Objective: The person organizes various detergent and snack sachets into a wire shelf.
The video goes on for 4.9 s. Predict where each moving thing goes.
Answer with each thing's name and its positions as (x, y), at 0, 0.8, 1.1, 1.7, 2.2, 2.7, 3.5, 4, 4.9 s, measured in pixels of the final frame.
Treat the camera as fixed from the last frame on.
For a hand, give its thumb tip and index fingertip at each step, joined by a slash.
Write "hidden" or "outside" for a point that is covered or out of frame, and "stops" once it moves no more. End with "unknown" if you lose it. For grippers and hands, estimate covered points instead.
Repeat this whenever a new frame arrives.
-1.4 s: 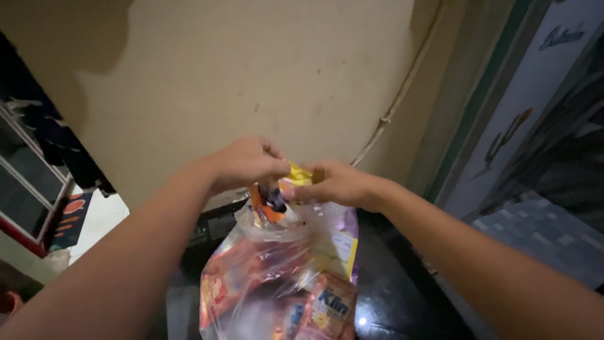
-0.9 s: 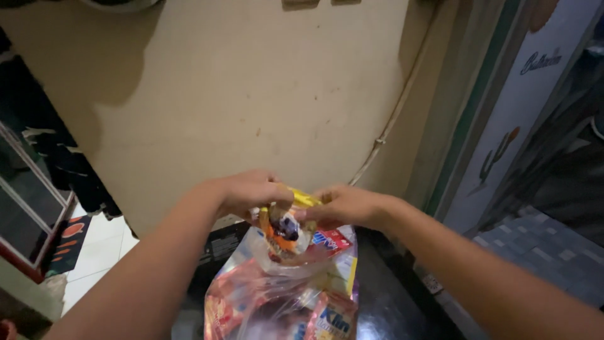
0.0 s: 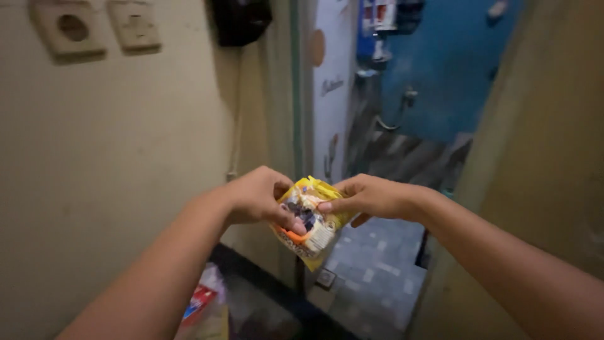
bunch of yellow sachets: (311, 220) (542, 173) outside outside outside outside outside outside outside
left hand: (297, 233)/(298, 212) (511, 200)/(499, 184) outside outside outside outside outside outside outside
right hand: (321, 209)/(317, 209) (536, 185)/(514, 174) outside outside outside outside outside outside outside

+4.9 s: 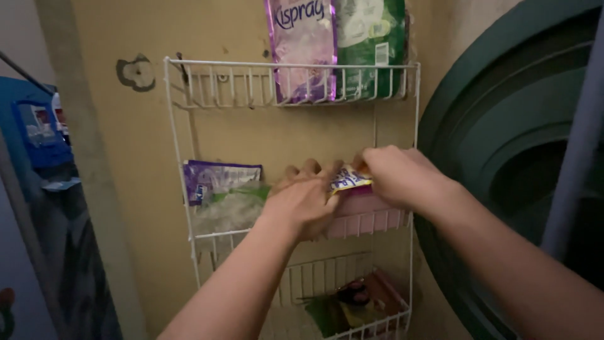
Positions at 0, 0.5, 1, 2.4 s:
left hand: (339, 196)/(338, 162) (358, 191)/(338, 159) (348, 183)/(322, 163) (341, 180)/(331, 167)
right hand: (377, 175)/(360, 169) (358, 171)/(354, 162) (370, 163)/(357, 151) (346, 170)/(344, 164)

